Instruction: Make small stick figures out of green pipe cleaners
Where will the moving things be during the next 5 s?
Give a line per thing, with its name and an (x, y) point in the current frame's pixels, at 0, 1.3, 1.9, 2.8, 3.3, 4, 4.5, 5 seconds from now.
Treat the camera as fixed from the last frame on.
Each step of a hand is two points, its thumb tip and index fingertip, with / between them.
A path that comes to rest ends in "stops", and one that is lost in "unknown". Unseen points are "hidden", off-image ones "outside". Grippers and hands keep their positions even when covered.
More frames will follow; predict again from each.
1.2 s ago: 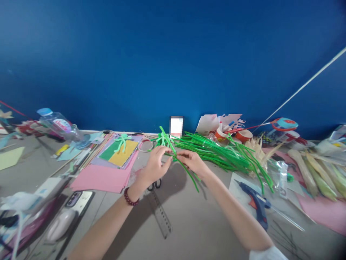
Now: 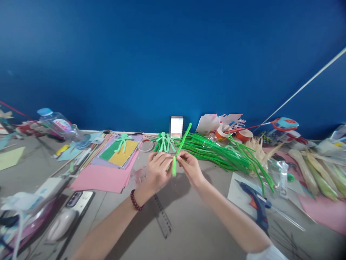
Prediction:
left hand: (172, 162)/(175, 162) (170, 158)/(174, 153) (169, 159)/(174, 158) (175, 157)/(174, 157) (176, 159)/(175, 161) (175, 158)/(173, 160) (175, 159)/(175, 158) (172, 159)/(176, 158)

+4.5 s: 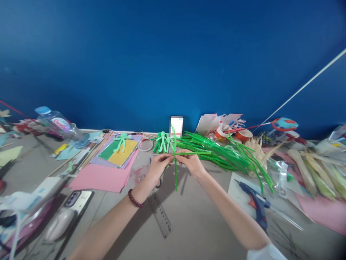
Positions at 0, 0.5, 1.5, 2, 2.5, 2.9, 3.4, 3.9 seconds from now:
left hand: (175, 158)/(175, 157) (171, 158)/(175, 158) (175, 159)/(175, 160) (175, 157)/(174, 157) (175, 157)/(175, 160) (170, 159)/(176, 152) (168, 162)/(174, 158) (167, 161)/(171, 162)
right hand: (176, 156)/(177, 155) (176, 156)/(176, 155) (175, 159)/(174, 155) (178, 154)/(177, 156) (177, 155)/(177, 158) (176, 156)/(178, 160) (174, 159)/(175, 162) (174, 159)/(173, 164)

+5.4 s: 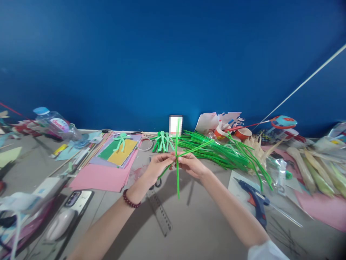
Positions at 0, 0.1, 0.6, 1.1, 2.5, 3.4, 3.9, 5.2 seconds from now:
left hand: (176, 159)/(176, 160) (177, 159)/(177, 162) (178, 162)/(177, 167) (180, 161)/(179, 169) (180, 162)/(179, 164) (175, 160)/(173, 163) (175, 159)/(173, 163) (171, 158)/(174, 158)
right hand: (179, 159)/(173, 156) (180, 160)/(174, 157) (181, 161)/(177, 158) (180, 162)/(179, 163) (180, 155)/(179, 153) (179, 156)/(175, 154) (177, 157)/(175, 157) (178, 156)/(176, 157)

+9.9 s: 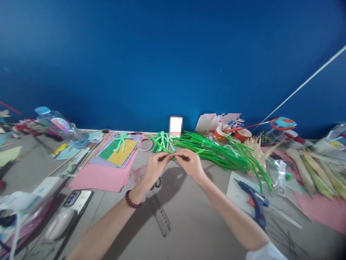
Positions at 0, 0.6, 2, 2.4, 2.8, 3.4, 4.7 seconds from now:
right hand: (176, 157)/(173, 156) (181, 154)/(176, 156) (177, 155)/(175, 156) (175, 158)/(175, 156) (179, 154)/(177, 151) (180, 153)/(178, 140) (175, 157)/(176, 155)

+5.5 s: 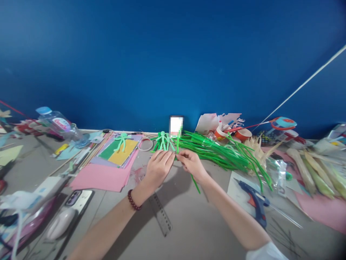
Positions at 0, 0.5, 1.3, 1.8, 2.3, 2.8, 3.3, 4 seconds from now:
left hand: (171, 161)/(177, 156) (176, 161)/(173, 158) (174, 162)/(175, 159) (173, 161)/(173, 163) (176, 160)/(177, 165) (174, 158)/(176, 157) (173, 155)/(173, 158) (174, 161)/(174, 159)

